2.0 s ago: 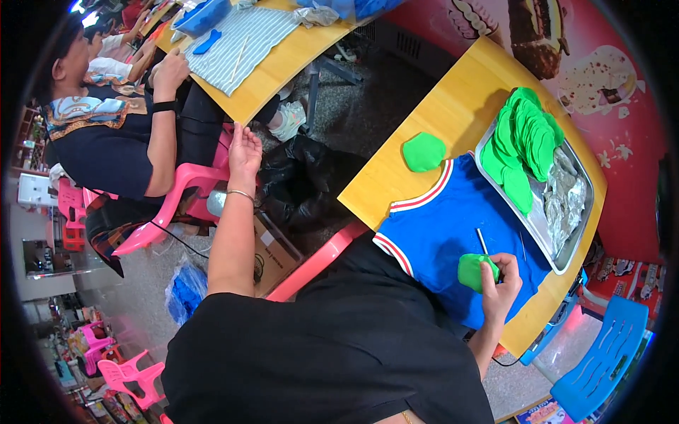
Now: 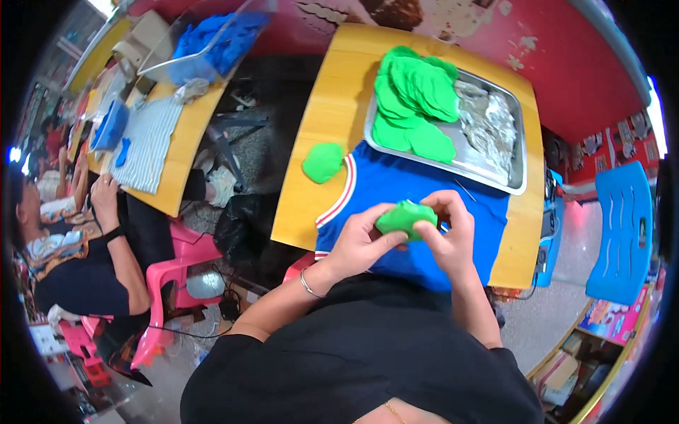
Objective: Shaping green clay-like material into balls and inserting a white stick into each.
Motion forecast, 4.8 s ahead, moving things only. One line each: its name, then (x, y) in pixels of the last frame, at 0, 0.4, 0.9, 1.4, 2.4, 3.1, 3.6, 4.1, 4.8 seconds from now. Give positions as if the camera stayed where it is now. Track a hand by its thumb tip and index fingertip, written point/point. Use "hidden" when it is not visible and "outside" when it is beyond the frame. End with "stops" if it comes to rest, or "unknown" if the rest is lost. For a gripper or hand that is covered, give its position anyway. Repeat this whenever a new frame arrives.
green fabric pouch: (405, 219) (488, 237) (436, 204) (417, 202) (405, 199) (399, 206) (427, 225) (486, 234) (493, 340)
left hand: (409, 237)/(412, 212) (416, 218)/(438, 186) (432, 225)/(436, 196) (408, 196)/(421, 186) (393, 184)/(407, 181) (405, 201)/(404, 190) (409, 208)/(408, 186) (357, 198)/(345, 190) outside
right hand: (415, 217)/(425, 209) (473, 199)/(471, 203) (456, 195)/(464, 194) (432, 217)/(443, 206) (419, 222)/(429, 211) (410, 230)/(416, 214) (447, 223)/(447, 222) (507, 220)/(508, 225) (499, 336)/(498, 337)

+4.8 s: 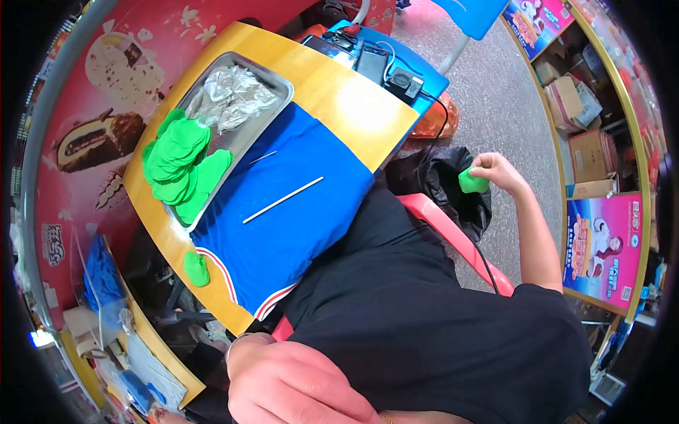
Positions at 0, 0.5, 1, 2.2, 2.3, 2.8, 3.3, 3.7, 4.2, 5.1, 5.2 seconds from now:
green fabric pouch: (196, 268) (196, 268) (196, 268) (206, 264) (213, 264) (215, 272) (204, 276) stops
clear plastic sachet of filling: hidden hidden hidden hidden hidden hidden (228, 77) (243, 212) (232, 221) (238, 171) (260, 191)
left hand: outside outside/(333, 401) (259, 269)/(237, 263) (204, 261)/(186, 253) (207, 260)/(191, 253) (209, 268)/(193, 266) (214, 270)/(186, 268) (246, 225)/(218, 204) (230, 224)/(230, 231) (250, 233)/(262, 228) (243, 233)/(257, 226)
right hand: (472, 172)/(473, 172) (451, 206)/(452, 206) (452, 191)/(452, 185) (296, 188)/(291, 185) (295, 191)/(290, 188) (248, 108)/(245, 101) (234, 73)/(235, 65) (236, 192)/(221, 195) (245, 225)/(232, 200) (226, 168)/(235, 168) (227, 157)/(235, 157)

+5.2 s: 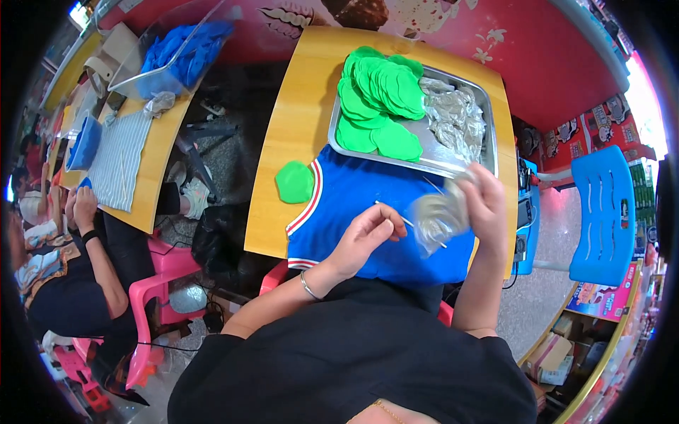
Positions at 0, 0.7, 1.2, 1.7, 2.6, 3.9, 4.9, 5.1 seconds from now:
green fabric pouch: (295, 181) (295, 181) (295, 181) (295, 181) (295, 181) (358, 213) (367, 225) (363, 228)
clear plastic sachet of filling: (439, 216) (406, 211) (405, 208) (382, 215) (393, 236) (412, 190) (393, 205) (391, 214)
left hand: (392, 218)/(400, 223) (400, 207)/(408, 196) (383, 198)/(394, 195) (362, 196)/(371, 193) (342, 188)/(331, 172) (347, 202)/(340, 199) (369, 202)/(371, 208) (371, 203)/(371, 209)
right hand: (455, 171)/(454, 177) (430, 185)/(430, 187) (431, 188)/(433, 196) (410, 199)/(411, 184) (396, 236)/(387, 226) (400, 200)/(403, 185) (385, 218)/(387, 207) (385, 226)/(388, 221)

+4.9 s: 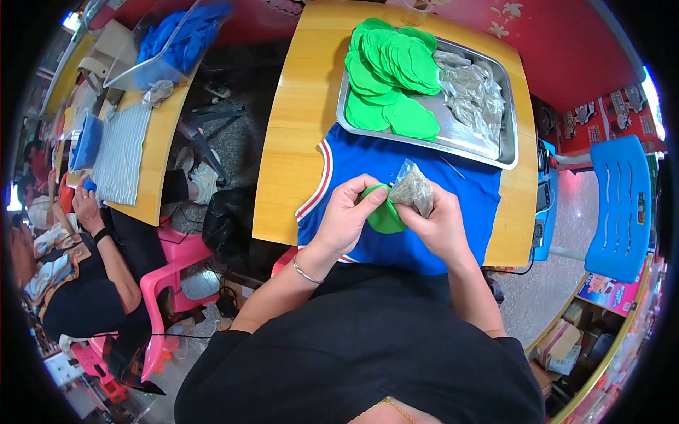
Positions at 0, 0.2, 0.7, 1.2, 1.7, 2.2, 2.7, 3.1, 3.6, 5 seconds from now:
clear plastic sachet of filling: (412, 189) (409, 198) (417, 202) (416, 201) (417, 212) (424, 210) (420, 209) (419, 214) (426, 207) (418, 210)
left hand: (386, 185)/(387, 192) (387, 186)/(388, 193) (393, 191)/(393, 199) (395, 194)/(396, 203) (397, 192)/(400, 198) (400, 192)/(405, 195) (410, 202)/(411, 196) (411, 213)/(411, 203) (407, 207)/(403, 192) (403, 191)/(410, 193)
right hand: (403, 203)/(405, 190) (403, 211)/(405, 205) (410, 204)/(413, 189) (407, 204)/(417, 201) (408, 208)/(414, 202) (416, 208)/(419, 198) (407, 206)/(419, 197) (404, 213)/(414, 205) (412, 205)/(415, 196) (416, 212)/(413, 198)

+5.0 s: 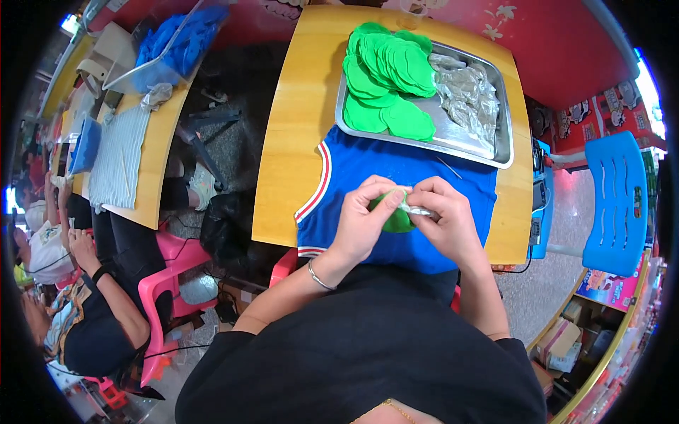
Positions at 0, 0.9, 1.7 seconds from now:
green fabric pouch: (395, 214) (405, 200) (395, 194)
clear plastic sachet of filling: (417, 210) (437, 199) (426, 193)
left hand: (402, 191)/(409, 194) (343, 174)/(336, 138) (415, 203)/(408, 180)
right hand: (415, 212)/(411, 199) (428, 199)/(439, 194) (429, 201)/(438, 185)

